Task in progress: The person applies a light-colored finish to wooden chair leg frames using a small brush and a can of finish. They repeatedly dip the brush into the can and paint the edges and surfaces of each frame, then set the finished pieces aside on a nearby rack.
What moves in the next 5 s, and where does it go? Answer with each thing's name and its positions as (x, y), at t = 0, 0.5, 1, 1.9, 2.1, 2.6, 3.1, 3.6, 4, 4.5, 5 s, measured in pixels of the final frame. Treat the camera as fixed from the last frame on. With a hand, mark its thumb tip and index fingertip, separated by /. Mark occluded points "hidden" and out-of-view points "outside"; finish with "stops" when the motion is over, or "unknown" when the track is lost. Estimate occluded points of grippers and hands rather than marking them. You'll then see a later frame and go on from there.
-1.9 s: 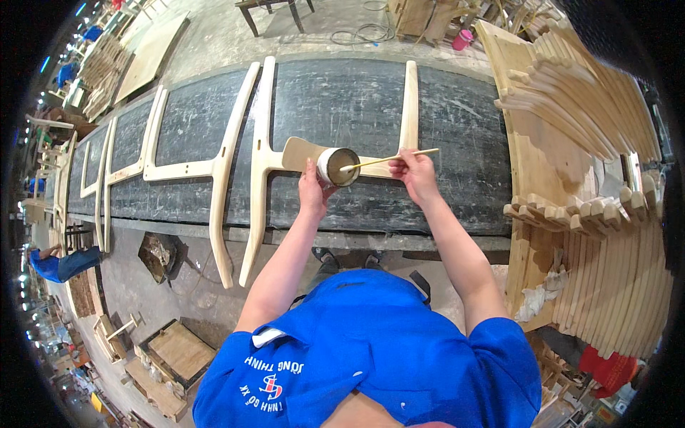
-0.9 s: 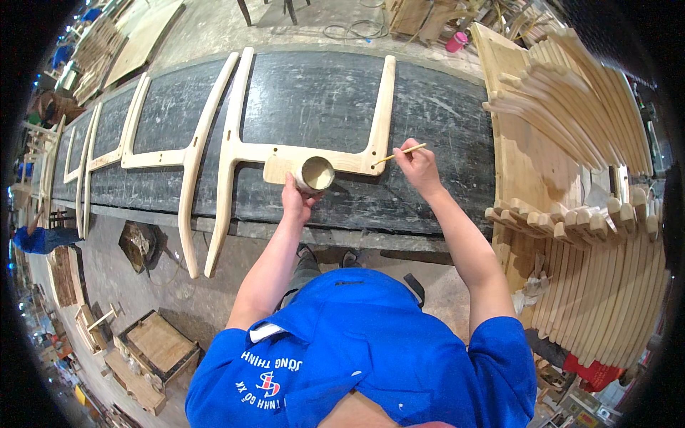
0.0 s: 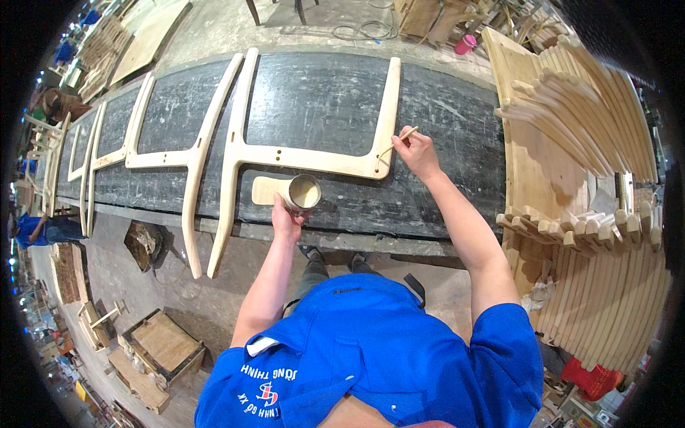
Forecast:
metal can of finish with wooden paddle: (302, 193) (298, 192) (297, 190) (275, 218) (263, 261) (289, 225) (292, 233) (295, 247) (331, 237) (340, 231) (314, 254)
thin wooden brush: (398, 142) (384, 144) (404, 159) hidden hidden (634, 102) (593, 263) (552, 330) (547, 277) (536, 227) (531, 238)
pale wooden chair leg frame: hidden hidden hidden hidden hidden (633, 94) (621, 113) (503, 199) (476, 190) (461, 200) (444, 196)
left hand: (275, 192)/(290, 188) (270, 191)/(287, 187) (270, 187)/(284, 184) (245, 229)/(263, 213) (239, 275)/(254, 256) (263, 235)/(282, 219) (266, 241)/(284, 228) (269, 253)/(286, 242) (306, 236)/(322, 229) (313, 232)/(328, 224) (291, 262)/(303, 248)
right hand: (394, 138)/(402, 140) (381, 144)/(389, 142) (406, 163)/(403, 161) unknown

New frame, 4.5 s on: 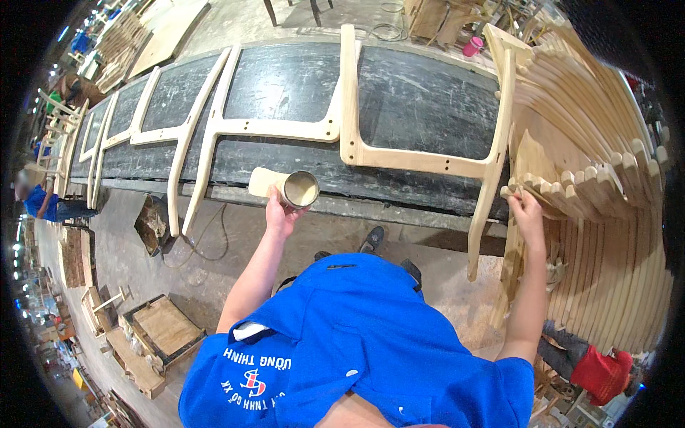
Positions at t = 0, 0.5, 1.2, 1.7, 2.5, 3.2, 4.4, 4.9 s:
metal can of finish with wooden paddle: (299, 189) (274, 211) (285, 202) (269, 217) (286, 199) (340, 179) (355, 146) (314, 173)
thin wooden brush: (516, 193) (511, 204) (503, 221) (455, 240) (513, 208) (508, 156) (393, 145) (381, 132)
pale wooden chair leg frame: (426, 163) (418, 168) (428, 157) (425, 154) (441, 153) (422, 161) stops
left hand: (271, 186)/(289, 183) (249, 214)/(265, 205) (257, 202)/(275, 195) (246, 219)/(263, 210) (259, 199)/(278, 190) (315, 174)/(325, 172) (327, 139)/(342, 140) (290, 175)/(304, 170)
right hand: (512, 198)/(514, 199) (473, 202)/(483, 202) (509, 208)/(505, 193) (456, 243)/(450, 203) (518, 192)/(513, 177) (512, 142)/(506, 155) (403, 138)/(403, 144) (377, 129)/(384, 131)

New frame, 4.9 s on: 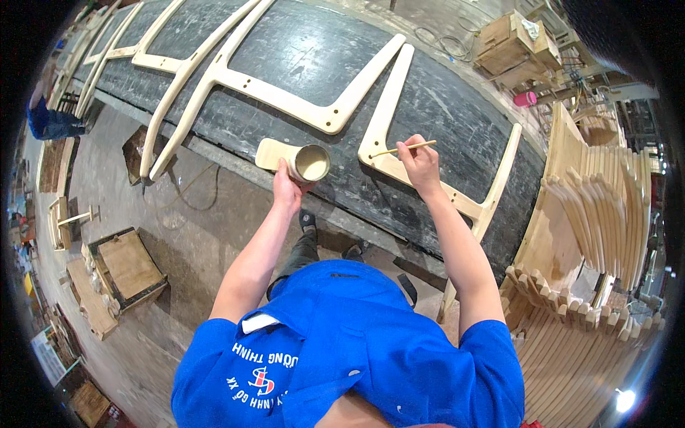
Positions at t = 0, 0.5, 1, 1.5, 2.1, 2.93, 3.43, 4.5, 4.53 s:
metal can of finish with wooden paddle: (309, 164) (298, 178) (297, 184) (304, 180) (395, 169) (415, 175) (369, 180) (385, 183) (387, 182)
thin wooden brush: (402, 149) (392, 144) (395, 132) (391, 141) (447, 181) (495, 207) (472, 199) stops
left hand: (282, 159)/(300, 155) (269, 176)/(286, 169) (270, 180)/(286, 175) (276, 174)/(290, 170) (375, 152)/(382, 156) (397, 163)/(406, 164) (348, 174)/(360, 172) (364, 175)/(374, 173) (367, 174)/(377, 173)
right hand: (399, 143)/(406, 148) (388, 141)/(396, 143) (389, 131)/(396, 133) (389, 140)/(390, 138) (451, 172)/(446, 179) (497, 203)/(494, 207) (470, 196)/(474, 198) (469, 199)/(470, 198) (470, 202)/(471, 201)

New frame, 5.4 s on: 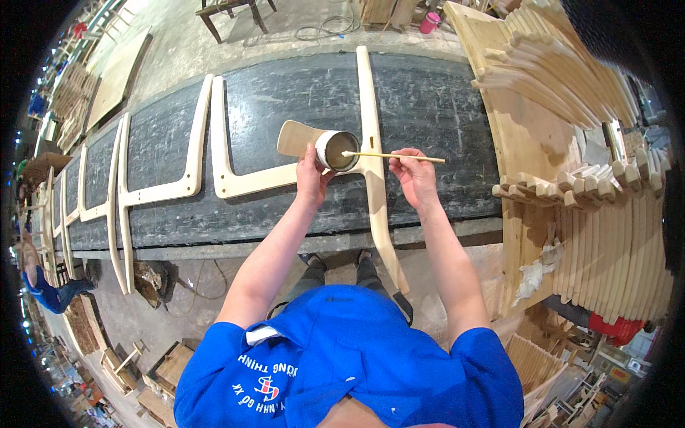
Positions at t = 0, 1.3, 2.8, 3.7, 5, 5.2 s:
metal can of finish with wooden paddle: (337, 151) (288, 193) (302, 213) (379, 265) (345, 302) (333, 303)
thin wooden brush: (394, 156) (380, 129) (390, 138) hidden hidden hidden
left hand: (310, 144)/(320, 143) (264, 199)/(276, 190) (279, 214)/(291, 208) (352, 264)/(370, 254) (312, 308)/(329, 290) (300, 310)/(314, 292)
right hand: (406, 153)/(404, 152) (375, 130)/(380, 129) (390, 139)/(386, 137) (624, 95)/(627, 95) (637, 159)/(645, 153) unknown

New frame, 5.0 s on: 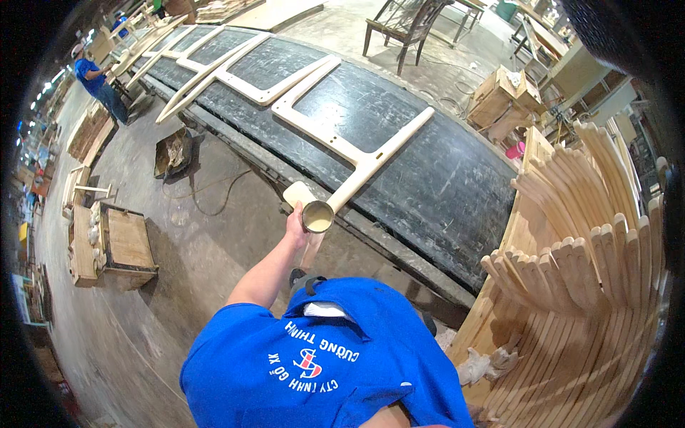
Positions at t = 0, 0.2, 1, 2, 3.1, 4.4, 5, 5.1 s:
metal can of finish with wooden paddle: (317, 217) (310, 212) (221, 242) (286, 252) (294, 258) (296, 265) stops
pale wooden chair leg frame: hidden (639, 216) (491, 177) (449, 151) (449, 149) (450, 158) (445, 155) (446, 153)
left hand: (299, 200)/(315, 204) (292, 195)/(307, 198) (204, 231)/(219, 225) (266, 237)/(287, 233) (271, 250)/(292, 243) (271, 259)/(294, 250) stops
right hand: (578, 254)/(590, 255) (607, 261)/(622, 261) (474, 173)/(480, 168) (431, 157)/(433, 153) (426, 153)/(427, 149) (425, 170)/(425, 155) stops

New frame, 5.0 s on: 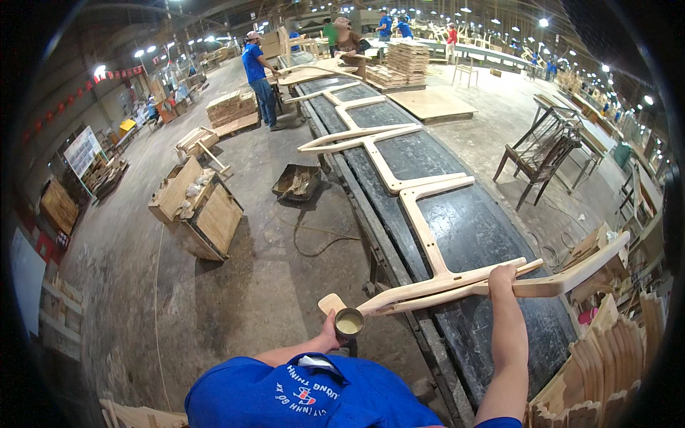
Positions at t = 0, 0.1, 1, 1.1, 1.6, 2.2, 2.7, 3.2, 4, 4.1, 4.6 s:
metal can of finish with wooden paddle: (348, 323) (349, 323) (352, 321) (349, 320) (350, 320) (347, 323) (347, 318) (336, 283) (359, 299) (386, 302) (432, 294)
thin wooden brush: hidden hidden (520, 279) (520, 288) (508, 323) (507, 326) (506, 328) (507, 327) (510, 310) (509, 318) (473, 300)
pale wooden chair leg frame: (516, 288) (517, 287) (513, 298) (510, 307) (494, 331) stops
left hand: (332, 307)/(352, 311) (334, 307)/(354, 311) (341, 305)/(361, 309) (337, 305)/(355, 310) (342, 303)/(358, 309) (337, 307)/(354, 312) (337, 301)/(353, 307) (326, 277)/(338, 280) (348, 290)/(362, 291) (374, 290)/(387, 292) (425, 273)/(429, 277)
right hand: (493, 296)/(498, 281) (494, 296)/(499, 280) (492, 293)/(498, 285) (487, 300)/(495, 291) (485, 317)/(493, 313) (479, 320)/(492, 314) (477, 321)/(492, 314) (477, 322)/(491, 316) (511, 303)/(507, 304) (518, 311)/(511, 312) (470, 300)/(469, 300)

